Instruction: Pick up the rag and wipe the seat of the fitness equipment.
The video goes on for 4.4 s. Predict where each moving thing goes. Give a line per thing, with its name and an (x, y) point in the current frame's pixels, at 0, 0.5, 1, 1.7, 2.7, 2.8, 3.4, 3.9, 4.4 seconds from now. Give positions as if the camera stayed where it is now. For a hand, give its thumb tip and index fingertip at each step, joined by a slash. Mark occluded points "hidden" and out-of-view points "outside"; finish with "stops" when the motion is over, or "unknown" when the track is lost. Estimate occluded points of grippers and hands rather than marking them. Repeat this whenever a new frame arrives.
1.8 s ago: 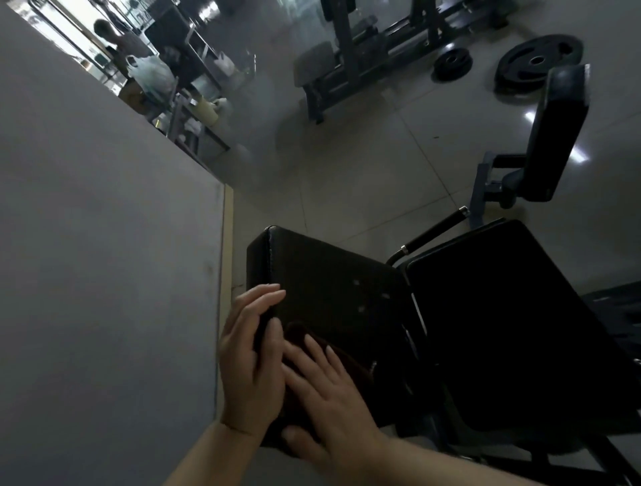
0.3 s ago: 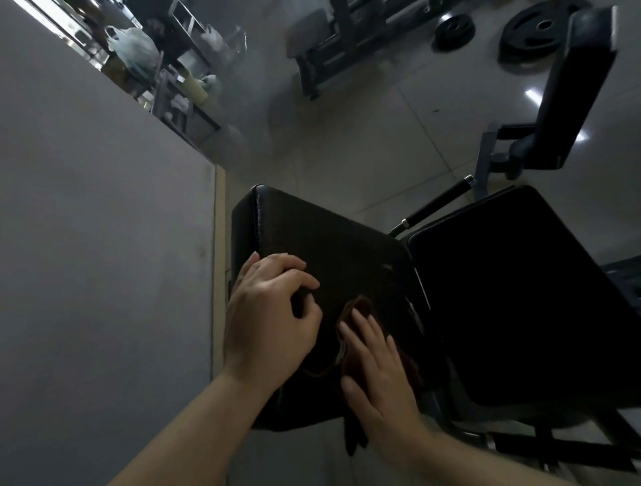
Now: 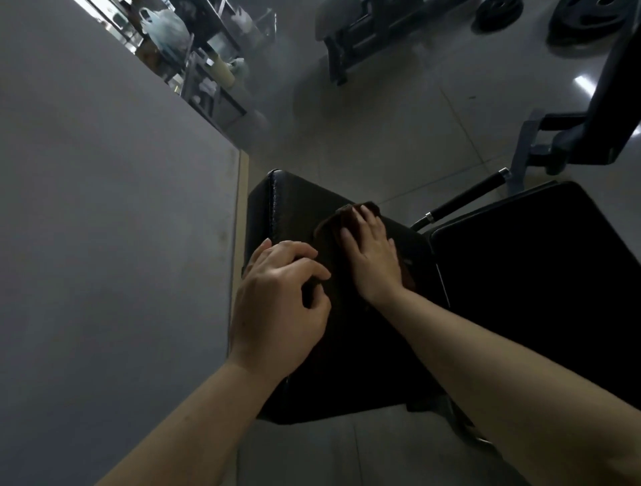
dark brown rag: (361, 240) (364, 271) (391, 325) (422, 336) (417, 261) (431, 295) (420, 257) (421, 256) (453, 375)
left hand: (316, 286)/(328, 277) (304, 281)/(323, 269) (318, 281)/(331, 279) (358, 301)/(366, 292) (367, 257)/(379, 254) (369, 265)/(382, 260) (376, 280)/(388, 272) stops
right hand: (343, 227)/(351, 204) (321, 266)/(330, 226) (363, 322)/(362, 275) (393, 340)/(390, 299) (402, 248)/(406, 230) (411, 288)/(411, 261) (413, 247)/(421, 232) (417, 251)/(420, 236) (445, 355)/(456, 327)

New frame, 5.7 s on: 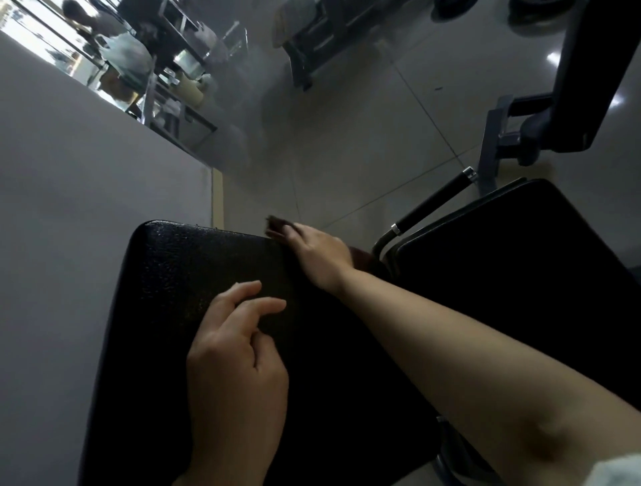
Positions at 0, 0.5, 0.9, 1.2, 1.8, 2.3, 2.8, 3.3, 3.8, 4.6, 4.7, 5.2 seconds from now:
dark brown rag: (316, 243) (269, 239) (170, 234) (151, 281) (169, 269) (138, 403) (136, 380) (213, 454) outside outside outside outside
left hand: (250, 328)/(286, 301) (321, 247)/(286, 240) (234, 219)/(175, 222) (183, 279)/(102, 243) (180, 250)/(123, 237) (154, 401)/(65, 344) (136, 382)/(83, 317) outside/(269, 464) outside/(220, 426) (176, 399)/(223, 348) (179, 399)/(226, 348) (198, 400)/(226, 364)
right hand: (286, 225)/(283, 230) (371, 207)/(348, 201) (276, 273)/(299, 246) (259, 307)/(287, 273) (234, 373)/(266, 311) (238, 370)/(267, 311) (244, 358)/(267, 310) (335, 327)/(301, 312) outside/(269, 441) outside/(302, 484) outside/(327, 475) outside

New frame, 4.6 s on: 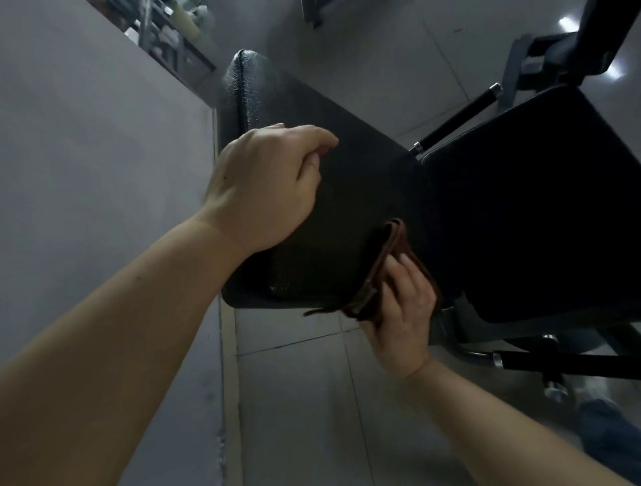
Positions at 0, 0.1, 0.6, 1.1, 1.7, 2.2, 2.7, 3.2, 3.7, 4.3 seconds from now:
dark brown rag: (393, 276) (403, 277) (349, 267) (372, 285) (446, 281) (405, 275) (459, 275) (443, 261) (425, 173) (405, 143)
left hand: (315, 146)/(337, 130) (317, 146)/(338, 132) (326, 155)/(337, 145) (328, 160)/(338, 153) (332, 169)/(337, 159) (334, 177)/(336, 167) (338, 179)/(335, 173) (346, 207)/(325, 194) (375, 154)/(382, 126) (347, 139)/(344, 158)
right hand: (355, 297)/(378, 262) (372, 292)/(398, 258) (304, 300)/(296, 245) (320, 290)/(334, 254) (450, 284)/(439, 260) (385, 290)/(374, 251) (452, 271)/(451, 253) (444, 252)/(440, 229) (423, 171)/(412, 175) (395, 143)/(390, 132)

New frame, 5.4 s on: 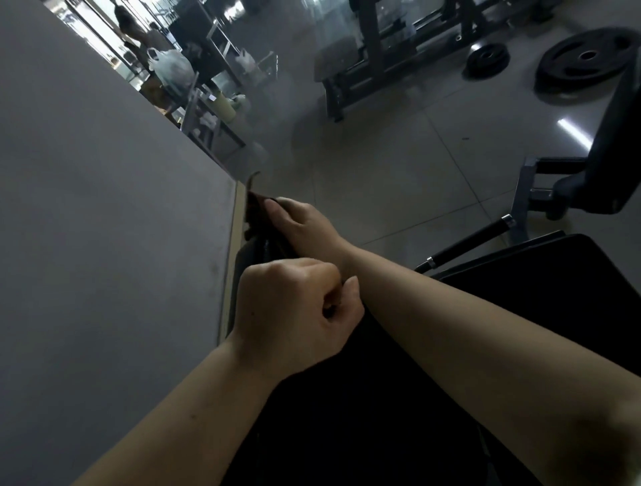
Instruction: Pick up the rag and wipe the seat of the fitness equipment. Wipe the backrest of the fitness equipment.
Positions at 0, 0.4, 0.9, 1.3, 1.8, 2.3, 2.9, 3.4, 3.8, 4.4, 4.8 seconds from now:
dark brown rag: (262, 212) (280, 201) hidden hidden hidden hidden hidden hidden hidden hidden hidden
left hand: (353, 274)/(322, 311) (213, 253)/(241, 268) unknown
right hand: (257, 201)/(251, 215) (292, 132)/(273, 180) unknown

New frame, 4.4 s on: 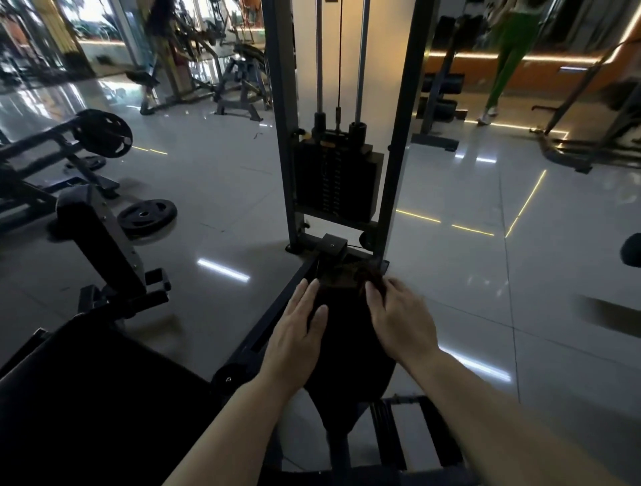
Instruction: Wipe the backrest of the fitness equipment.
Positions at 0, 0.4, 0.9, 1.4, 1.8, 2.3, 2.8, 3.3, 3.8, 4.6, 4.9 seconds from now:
dark brown rag: (369, 281) (346, 293) (366, 293) (353, 294) (378, 297) (381, 332) (379, 326) (375, 315) (388, 335) (382, 326) (377, 376)
left hand: (324, 303)/(318, 276) (319, 305)/(325, 283) (314, 304)/(321, 286) (315, 303)/(321, 288) (319, 304)/(317, 286) (317, 304)/(320, 287) (316, 303)/(321, 289) (320, 309)/(320, 292) stops
right hand: (370, 280)/(368, 283) (353, 284)/(348, 277) (367, 284)/(365, 295) (343, 286)/(352, 291) (371, 283)/(364, 283) (355, 354)/(353, 335) (360, 340)/(366, 312) (365, 322)/(376, 296) (359, 349)/(369, 326) (358, 345)/(363, 317) (351, 387)/(354, 370)

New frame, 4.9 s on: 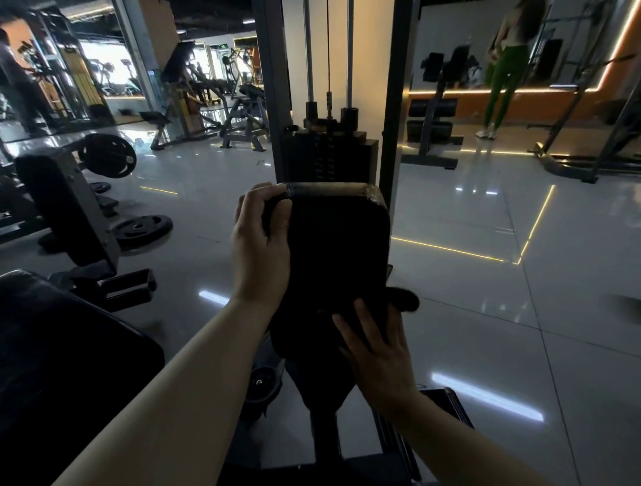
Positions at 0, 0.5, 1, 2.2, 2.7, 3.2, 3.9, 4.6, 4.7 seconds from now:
dark brown rag: (371, 321) (366, 325) (359, 211) (359, 324) (317, 311) (272, 297) (282, 323) (271, 286) (265, 221)
left hand: (284, 201)/(285, 191) (283, 202)/(284, 190) (283, 203)/(287, 191) (270, 204)/(272, 180) unknown
right hand: (337, 341)/(339, 309) (334, 338)/(334, 309) (344, 231)/(351, 191) (326, 345)/(321, 302) (350, 298)/(312, 260) (350, 217)/(356, 180) (362, 214)/(360, 184) (360, 211)/(361, 186) (357, 212)/(359, 186)

